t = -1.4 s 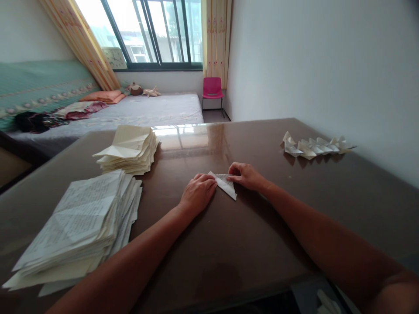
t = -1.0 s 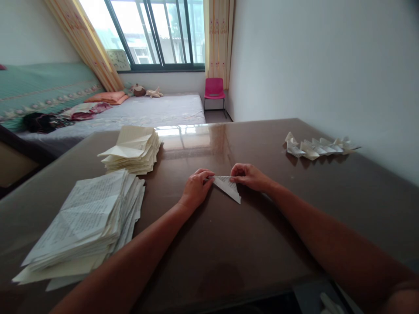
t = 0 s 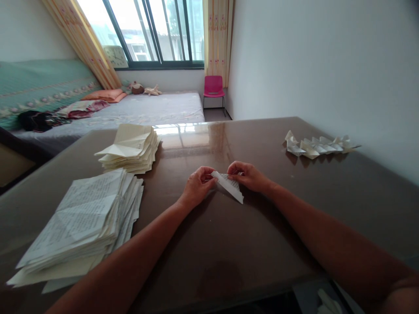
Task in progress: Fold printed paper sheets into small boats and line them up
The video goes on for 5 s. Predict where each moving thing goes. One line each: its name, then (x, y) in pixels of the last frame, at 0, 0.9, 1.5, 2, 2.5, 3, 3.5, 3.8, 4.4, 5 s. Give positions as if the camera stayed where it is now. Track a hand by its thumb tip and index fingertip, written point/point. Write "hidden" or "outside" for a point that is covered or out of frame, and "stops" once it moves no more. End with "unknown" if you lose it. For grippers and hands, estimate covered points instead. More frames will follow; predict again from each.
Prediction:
folded printed paper sheet: (230, 185) (232, 187) (235, 190) (234, 190) (235, 191) (230, 177) (220, 169) (219, 170) (218, 167) (219, 170)
left hand: (219, 179)/(215, 174) (219, 179)/(216, 181) (224, 181)/(219, 178) (219, 180)/(220, 179) (219, 181)/(219, 183) (214, 178)/(211, 182) (207, 171)/(204, 175) (210, 173)/(206, 176) stops
right hand: (229, 177)/(229, 176) (230, 179)/(228, 178) (221, 186)/(220, 176) (223, 181)/(223, 176) (221, 182)/(223, 183) (231, 168)/(227, 165) (233, 167)/(235, 168) (233, 173)/(235, 166) (232, 168)/(231, 167) (231, 173)/(234, 179)

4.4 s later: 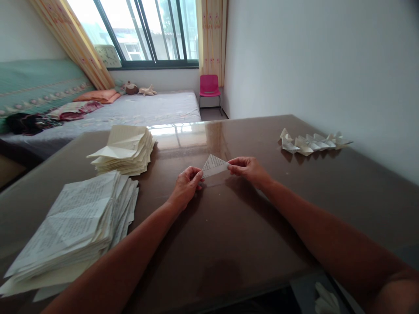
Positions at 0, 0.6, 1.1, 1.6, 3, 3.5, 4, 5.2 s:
folded printed paper sheet: (214, 167) (215, 170) (215, 171) (216, 171) (213, 173) (211, 174) (212, 174) (215, 180)
left hand: (207, 172)/(203, 175) (207, 174)/(204, 176) (208, 175)/(205, 177) (208, 176)/(203, 182) (218, 180)/(220, 175) (217, 178)/(220, 177) (219, 181)/(222, 179) (208, 181)/(212, 167)
right hand: (227, 167)/(227, 166) (227, 172)/(230, 178) (228, 170)/(232, 178) (229, 172)/(231, 179) (219, 179)/(211, 173) (219, 182)/(213, 175) (218, 184)/(215, 174) (222, 180)/(215, 169)

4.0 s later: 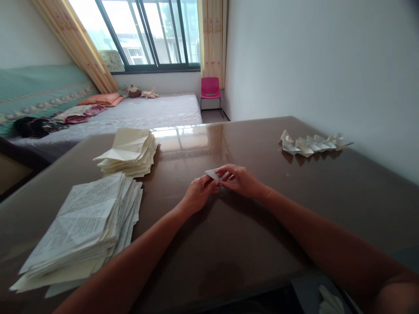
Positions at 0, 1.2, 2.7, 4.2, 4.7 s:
folded printed paper sheet: (214, 175) (217, 181) (222, 187) stops
left hand: (221, 182)/(224, 180) (210, 182)/(214, 169) (209, 190)/(217, 187) (220, 197)/(226, 193) (213, 196)/(222, 195)
right hand: (220, 185)/(217, 175) (224, 181)/(217, 171) (228, 185)/(223, 182) (225, 190)/(215, 181) (228, 191)/(216, 180)

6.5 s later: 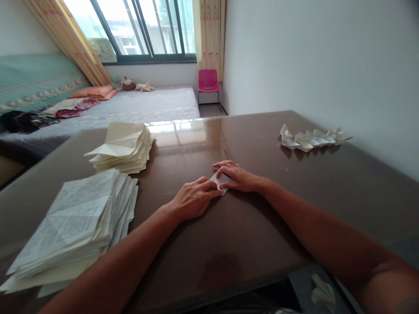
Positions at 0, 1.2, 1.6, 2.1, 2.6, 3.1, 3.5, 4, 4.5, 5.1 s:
left hand: (211, 196)/(224, 194) (213, 195)/(220, 190) (214, 190)/(218, 188) (213, 188)/(216, 185) (212, 182)/(214, 181) (211, 180)/(216, 173) (211, 180)/(218, 177) (212, 188)/(218, 178) (209, 190)/(216, 179) (208, 192)/(218, 183)
right hand: (220, 187)/(218, 179) (227, 196)/(217, 180) (231, 193)/(217, 180) (230, 183)/(225, 182) (227, 177)/(225, 179) (223, 174)/(226, 175) (223, 175)/(226, 176) (223, 174)/(226, 175) (231, 175)/(231, 175) (234, 181)/(224, 182)

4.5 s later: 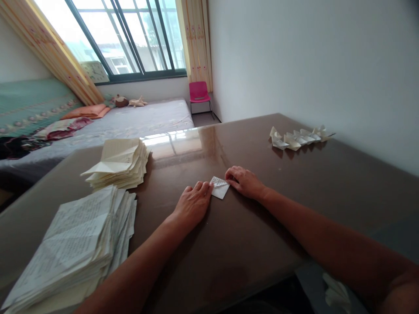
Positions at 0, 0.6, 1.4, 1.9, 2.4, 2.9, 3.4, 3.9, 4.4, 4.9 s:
folded printed paper sheet: (219, 188) (219, 187) (218, 188) (219, 188) (221, 200) (213, 182) (219, 189) (217, 187) stops
left hand: (208, 197)/(214, 185) (207, 199)/(216, 189) (206, 195)/(210, 197) (211, 189)/(211, 190) (215, 197)/(215, 187) (210, 187)/(210, 184) (211, 196)/(216, 195) (208, 191)/(210, 192) (208, 186)/(208, 184) (213, 190)/(217, 187)
right hand: (228, 180)/(228, 180) (231, 185)/(222, 187) (221, 186)/(220, 181) (219, 183)/(219, 180) (218, 192)/(214, 194) (221, 184)/(221, 181) (228, 191)/(223, 188) (227, 188)/(226, 189) (223, 184)/(228, 187) (222, 185)/(229, 188)

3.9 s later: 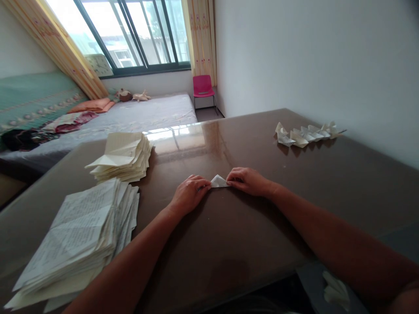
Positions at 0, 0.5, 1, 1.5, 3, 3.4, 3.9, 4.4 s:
left hand: (210, 186)/(212, 188) (210, 182)/(210, 180) (215, 186)/(219, 182) (215, 192)/(221, 185) (205, 190)/(211, 190) (200, 188)/(210, 185) (202, 181)/(209, 178) (218, 183)/(210, 179)
right hand: (229, 184)/(228, 185) (225, 180)/(230, 183) (224, 180)/(231, 184) (233, 188)/(222, 186) (222, 190)/(221, 185) (218, 184)/(219, 182) (223, 185)/(214, 177) (219, 179)/(220, 178)

